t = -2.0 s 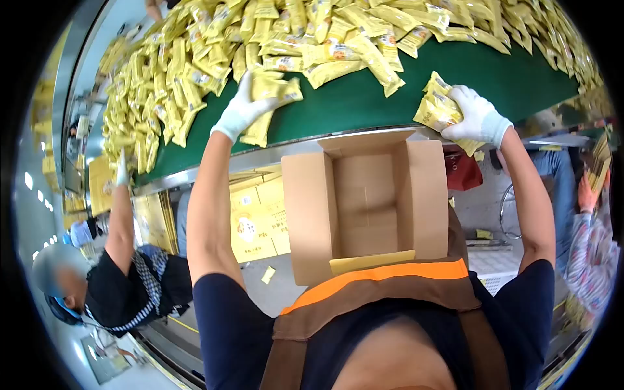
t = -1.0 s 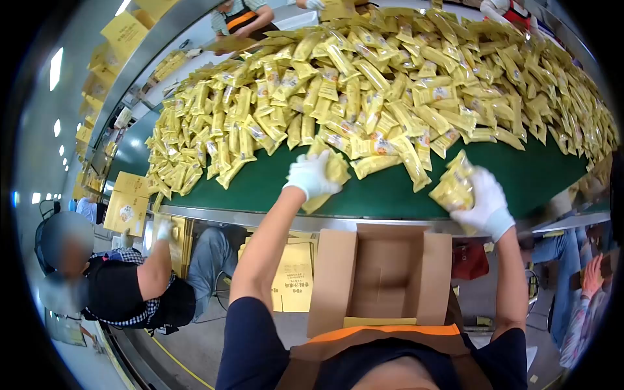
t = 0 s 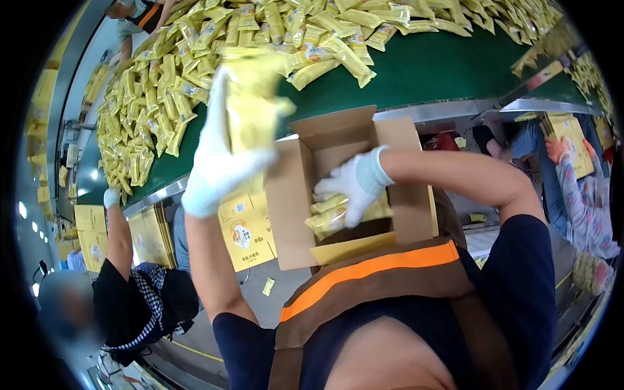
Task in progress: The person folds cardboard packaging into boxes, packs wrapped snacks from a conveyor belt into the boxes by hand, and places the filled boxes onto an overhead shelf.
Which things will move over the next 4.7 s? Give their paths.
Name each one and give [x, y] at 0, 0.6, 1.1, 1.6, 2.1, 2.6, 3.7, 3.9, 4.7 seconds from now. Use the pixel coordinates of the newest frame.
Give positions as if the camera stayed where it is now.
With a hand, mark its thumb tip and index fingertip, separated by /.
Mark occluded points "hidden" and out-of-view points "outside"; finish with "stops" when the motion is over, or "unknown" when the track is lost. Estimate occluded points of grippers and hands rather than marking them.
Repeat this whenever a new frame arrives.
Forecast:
bunch of yellow snack packets: [253, 107] [364, 175] [357, 172] [351, 155] stops
bunch of yellow snack packets: [341, 213] [349, 234] [362, 215] [359, 208] stops
bunch of yellow snack packets: hidden hidden hidden hidden [279, 112] [265, 118] [260, 121] [265, 122] [296, 94]
bunch of yellow snack packets: hidden hidden hidden hidden hidden [381, 99] [348, 53] [346, 61] [404, 80]
left hand: [284, 145]/[243, 70] [358, 200]/[367, 153] [350, 187]/[350, 171] [327, 57]/[321, 31] [278, 129]/[270, 95] [269, 127]/[256, 105] [256, 117]/[252, 110] [270, 129]/[255, 110] [300, 107]/[289, 84]
right hand: [355, 224]/[327, 190] [362, 247]/[344, 232] [354, 249]/[347, 240] [363, 0]/outside [346, 66]/[324, 47] [397, 100]/[395, 87] [334, 52]/[343, 40] [354, 72]/[351, 47] [413, 92]/[405, 52]

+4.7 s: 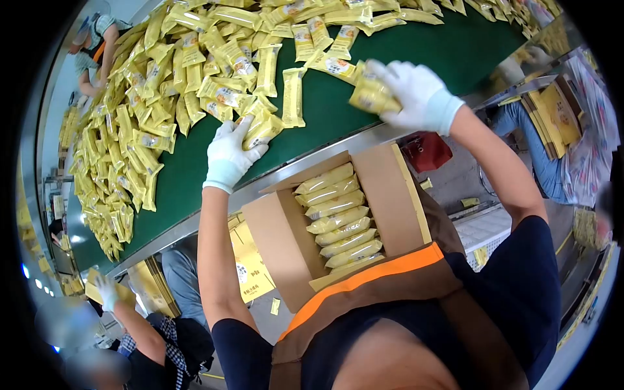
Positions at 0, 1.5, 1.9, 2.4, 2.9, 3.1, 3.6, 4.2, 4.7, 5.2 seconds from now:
bunch of yellow snack packets: [259, 127] [339, 104] [333, 104] [204, 192] [357, 205] [355, 204] [330, 193] stops
bunch of yellow snack packets: [375, 92] [389, 74] [380, 80] [336, 249] [346, 264] [354, 270] [348, 237] stops
bunch of yellow snack packets: hidden hidden hidden hidden hidden hidden hidden [245, 142] [215, 124] [215, 120]
bunch of yellow snack packets: hidden hidden hidden hidden hidden hidden hidden [333, 68] [324, 63] [303, 99]
left hand: [265, 146]/[249, 120] [338, 138]/[337, 85] [342, 136]/[328, 79] [192, 248]/[209, 158] [355, 231]/[369, 181] [349, 221]/[365, 186] [222, 89]/[187, 87] [241, 169]/[239, 141] [210, 123]/[198, 113] [229, 127]/[197, 113]
right hand: [389, 109]/[374, 63] [403, 97]/[402, 58] [397, 106]/[382, 59] [361, 252]/[322, 245] [354, 273]/[332, 268] [384, 278]/[354, 274] [247, 56]/[259, 35] [325, 88]/[316, 69] [338, 69]/[322, 51] [315, 116]/[296, 89]

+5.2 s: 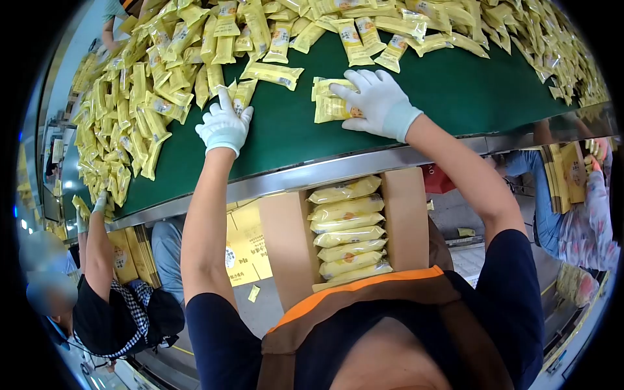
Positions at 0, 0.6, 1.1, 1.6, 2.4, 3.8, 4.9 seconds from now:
yellow cardboard box: [346, 236] [346, 236] [346, 236] [324, 267] hidden hidden hidden
yellow cardboard box: hidden hidden hidden [403, 322] [349, 212] [344, 226] [337, 283]
bunch of yellow snack packets: [237, 99] [215, 174] [363, 219] [339, 263] hidden hidden hidden
bunch of yellow snack packets: [337, 100] [339, 268] [353, 291] [330, 305] hidden hidden hidden
left hand: [250, 110]/[220, 87] [181, 174]/[221, 140] [357, 234]/[370, 200] [293, 243]/[281, 198] [337, 229]/[325, 200] [278, 245]/[269, 230] [248, 279]/[234, 249]
right hand: [346, 122]/[333, 88] [358, 278]/[335, 261] [384, 300]/[364, 297] [390, 294]/[385, 293] unknown

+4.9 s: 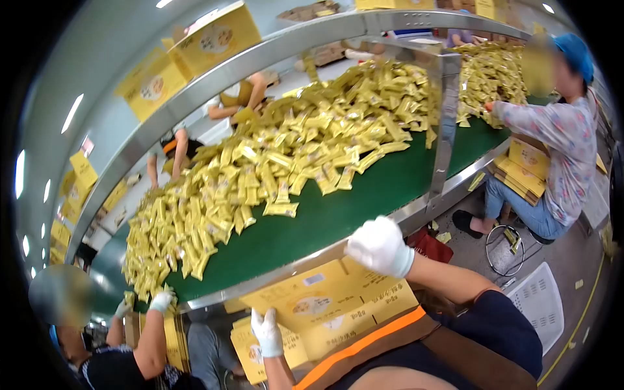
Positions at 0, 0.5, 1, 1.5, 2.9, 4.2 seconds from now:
yellow cardboard box: [330, 302] [338, 300] [336, 299] [343, 273] [344, 295] [344, 295]
left hand: [271, 310]/[264, 294] [271, 291]/[324, 285] [319, 284]/[314, 261] [304, 307]/[298, 301] [265, 229]/[246, 219] [300, 243]/[297, 227]
right hand: [347, 251]/[357, 249] [347, 294]/[335, 283] [375, 244]/[370, 237] [361, 305]/[348, 297] [346, 157]/[343, 149] [342, 200]/[336, 193]

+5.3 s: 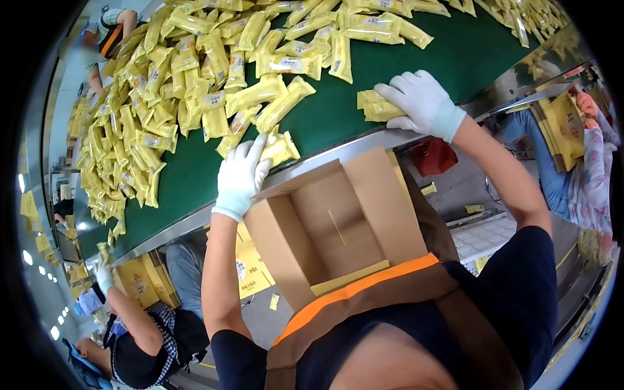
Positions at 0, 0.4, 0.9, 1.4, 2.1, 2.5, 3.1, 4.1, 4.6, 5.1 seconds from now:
bunch of yellow snack packets: [277, 150] [277, 161] [297, 101] [302, 105] [283, 108] [279, 131] [289, 140] [290, 127] [238, 137] [327, 220]
bunch of yellow snack packets: [382, 105] [366, 30] [402, 38] [397, 70] [362, 18] [389, 63] [401, 71] [397, 80] [405, 75] [327, 265]
left hand: [273, 164]/[262, 135] [272, 184]/[266, 143] [299, 126]/[282, 90] [305, 129]/[287, 87] [281, 136]/[269, 83] [284, 162]/[263, 107] [290, 168]/[279, 115] [300, 154]/[270, 101] [254, 153]/[209, 112] [315, 251]/[329, 198]
right hand: [390, 121]/[382, 84] [355, 37]/[365, 12] [383, 20]/[379, 34] [393, 85]/[399, 49] [357, 32]/[363, 4] [386, 80]/[392, 44] [401, 93]/[407, 50] [398, 99]/[405, 63] [400, 106]/[396, 43] [344, 274]/[315, 261]

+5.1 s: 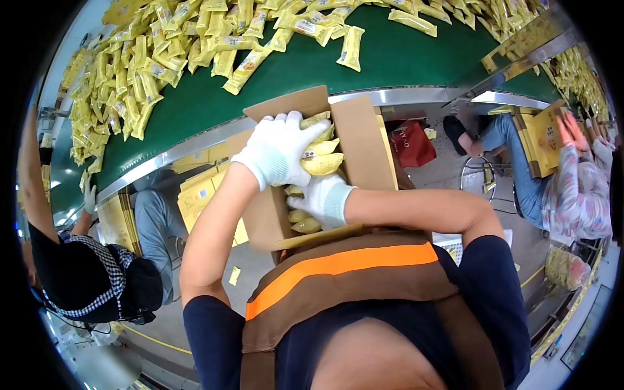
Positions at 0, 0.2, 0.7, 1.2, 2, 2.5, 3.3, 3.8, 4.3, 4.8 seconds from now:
bunch of yellow snack packets: [304, 210] [303, 208] [312, 195] [319, 182] stops
bunch of yellow snack packets: hidden hidden hidden [248, 61] [266, 44] [253, 62] [252, 68] [229, 72] [225, 74] [240, 71]
bunch of yellow snack packets: hidden hidden hidden hidden [387, 32] [389, 43] [380, 30] [353, 19] [372, 40] [376, 46]
left hand: [300, 175]/[323, 124] [314, 161]/[335, 126] [312, 162]/[326, 146] [256, 57]/[238, 36] [262, 52]/[260, 27] [253, 77]/[254, 48] [261, 90]/[251, 53] [241, 86]/[220, 62] [243, 83]/[223, 63] [247, 90]/[236, 62]
right hand: [321, 217]/[293, 201] [316, 214]/[296, 200] [332, 219]/[321, 217] [275, 19]/[283, 4] [387, 44]/[391, 27] [385, 55]/[394, 36] [378, 47]/[384, 18] [341, 27]/[344, 6] [349, 35]/[352, 30] [351, 39]/[355, 39]

